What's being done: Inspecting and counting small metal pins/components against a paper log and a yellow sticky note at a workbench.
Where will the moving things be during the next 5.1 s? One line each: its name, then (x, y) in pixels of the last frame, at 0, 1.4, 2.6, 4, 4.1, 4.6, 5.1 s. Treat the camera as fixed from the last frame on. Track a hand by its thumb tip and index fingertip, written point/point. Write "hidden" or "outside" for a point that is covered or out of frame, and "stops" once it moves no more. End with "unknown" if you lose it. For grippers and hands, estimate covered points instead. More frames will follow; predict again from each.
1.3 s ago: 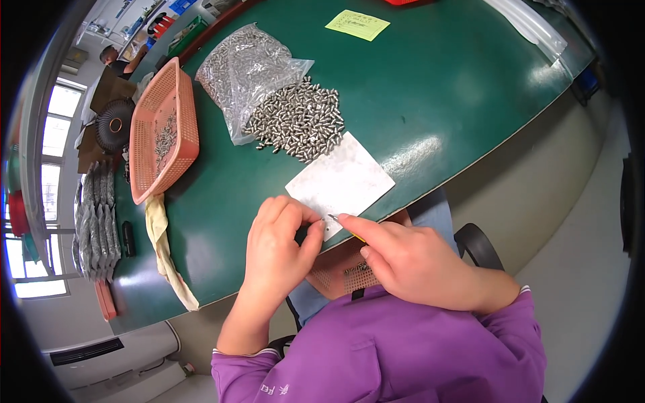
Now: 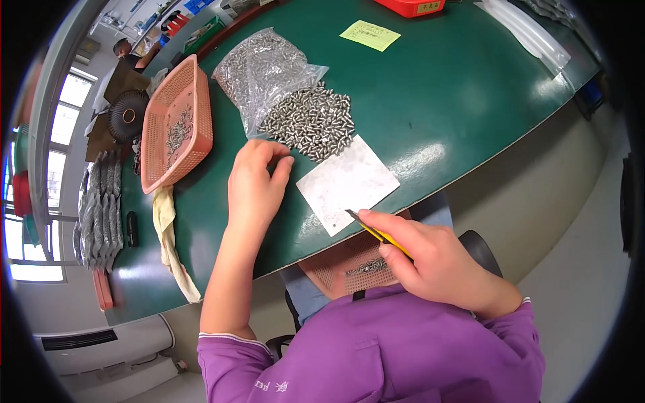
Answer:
yellow utility knife: (388, 239) hidden (392, 238) (363, 237) (374, 235) (394, 241) (364, 239)
left hand: (287, 162)/(282, 159) (325, 223)/(319, 222) (269, 151)/(265, 149) (330, 234)/(324, 228) (326, 236)/(323, 227) (272, 151)/(270, 148) (327, 226)/(322, 226)
right hand: (386, 248)/(367, 212) (370, 255)/(348, 221) (388, 246)/(369, 210) (373, 249)/(349, 216) (378, 248)/(356, 211) (389, 250)/(371, 215) (373, 251)/(352, 219)

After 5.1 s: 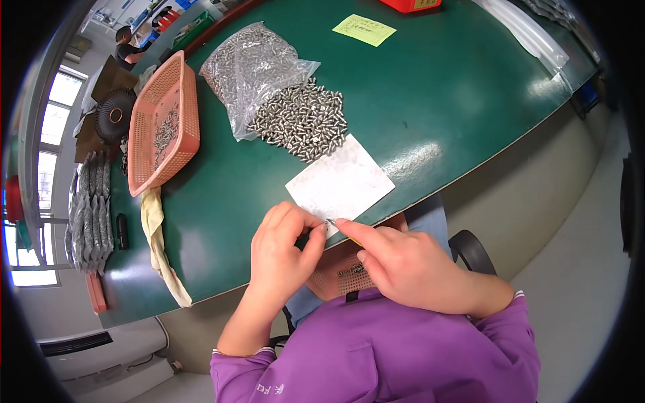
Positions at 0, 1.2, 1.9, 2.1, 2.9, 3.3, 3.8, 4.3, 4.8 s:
yellow utility knife: (357, 243) hidden (382, 244) (389, 243) (385, 239) hidden hidden hidden (377, 241)
left hand: (319, 229)/(313, 229) (320, 227)/(313, 232) (282, 166)/(280, 156) (286, 155)/(282, 147) (289, 181)/(284, 179) (316, 227)/(308, 226) (317, 227)/(310, 229) (317, 228)/(314, 228) (324, 244)/(322, 235)
right hand: (367, 255)/(344, 222) (368, 259)/(342, 227) (379, 253)/(360, 217) (385, 253)/(366, 217) (381, 248)/(363, 212) (366, 253)/(341, 220) (369, 256)/(340, 223) (371, 259)/(340, 224) (375, 252)/(352, 217)

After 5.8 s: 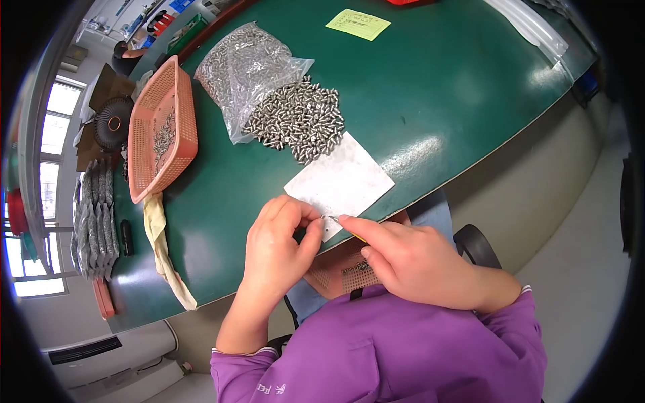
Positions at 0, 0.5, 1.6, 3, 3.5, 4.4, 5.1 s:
yellow utility knife: (361, 239) hidden (392, 239) hidden (386, 241) hidden hidden
left hand: (317, 224)/(310, 222) (318, 224)/(309, 225) (296, 182)/(293, 177) (313, 228)/(309, 226) (293, 171)/(290, 167) (315, 230)/(308, 231) (314, 229)/(306, 231)
right hand: (371, 251)/(345, 220) (367, 253)/(340, 219) (391, 247)/(368, 214) (362, 261)/(332, 227) (383, 248)/(361, 215) (365, 256)/(340, 225) (365, 256)/(340, 219)

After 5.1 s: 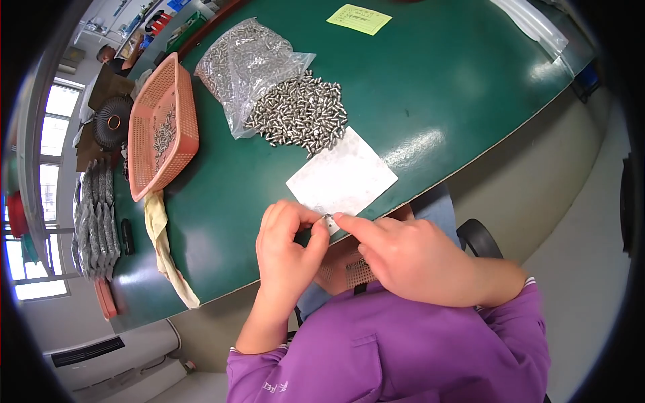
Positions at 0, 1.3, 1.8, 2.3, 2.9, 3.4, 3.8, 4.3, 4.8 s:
yellow utility knife: hidden (433, 81) (434, 88) (435, 85) (450, 92) (450, 64) (422, 79) (453, 106) (396, 213)
small bunch of metal pins: (356, 264) (356, 264) (370, 257) (376, 255) (379, 260) (357, 267) stops
left hand: (318, 225)/(310, 227) (350, 289)/(361, 282) (382, 267)/(400, 249) (355, 278)/(366, 268) (372, 264)/(373, 260) (320, 249)/(324, 235) (279, 148)/(276, 142) (284, 193)/(279, 191) (313, 234)/(308, 229)
right hand: (371, 252)/(346, 214) (433, 96)/(427, 61) (432, 98)/(426, 66) (432, 94)/(427, 62) (446, 93)/(441, 52) (444, 71)/(440, 33) (416, 87)/(410, 63) (454, 85)/(434, 90) (393, 227)/(381, 200)

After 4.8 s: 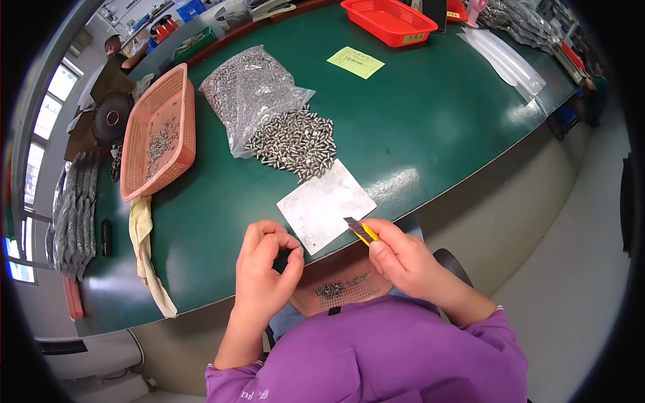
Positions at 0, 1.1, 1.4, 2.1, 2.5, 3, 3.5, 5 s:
yellow utility knife: (372, 236) hidden hidden hidden (367, 257) (356, 255) (341, 260) (355, 253)
small metal pin: hidden hidden hidden hidden hidden (290, 238) (309, 243) (331, 282)
left hand: (296, 251)/(291, 245) (307, 253)/(301, 250) (306, 252)/(301, 249) (301, 264)/(306, 252) (291, 186)/(285, 181) (286, 238)/(287, 231) (302, 250)/(300, 243) (320, 283)/(322, 272)
right hand: (369, 247)/(359, 224) (350, 278)/(324, 246) (349, 276)/(321, 245) unknown

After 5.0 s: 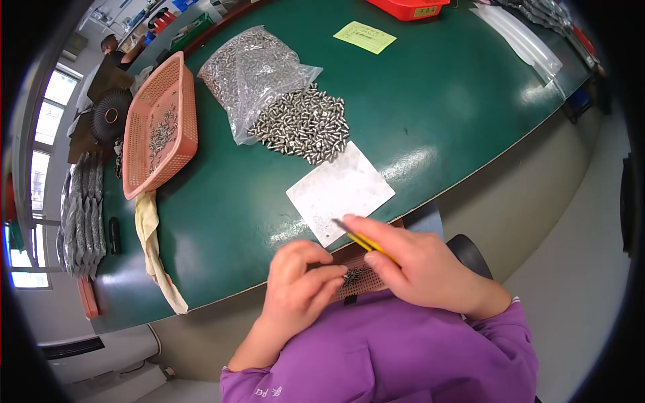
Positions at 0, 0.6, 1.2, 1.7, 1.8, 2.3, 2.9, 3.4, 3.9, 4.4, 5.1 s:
yellow utility knife: (371, 246) (401, 184) (463, 191) (576, 185) (588, 191) (339, 287) (573, 127) (445, 93) (588, 167) (485, 80) (477, 87)
white paper log slip: (341, 193) (344, 193) (416, 171) (561, 179) (566, 149) (323, 236) (550, 121) (419, 97) (569, 155) (440, 69) (427, 79)
left hand: (334, 277)/(336, 266) (321, 253)/(313, 225) (371, 241)/(372, 190) (284, 231)/(268, 193) (263, 227)/(247, 192) (202, 228)/(200, 205) (211, 229)/(205, 206) (219, 224)/(218, 204) (315, 248)/(309, 211) (341, 242)/(321, 198) (333, 254)/(318, 204)
right hand: (371, 256)/(354, 215) (385, 201)/(388, 162) (456, 191)/(458, 174) (567, 178)/(566, 184) (575, 173)/(573, 174) (357, 275)/(332, 248) (563, 135)/(565, 127) (451, 106)/(444, 77) (579, 169)/(586, 150) (465, 73)/(463, 63) (459, 80)/(454, 67)

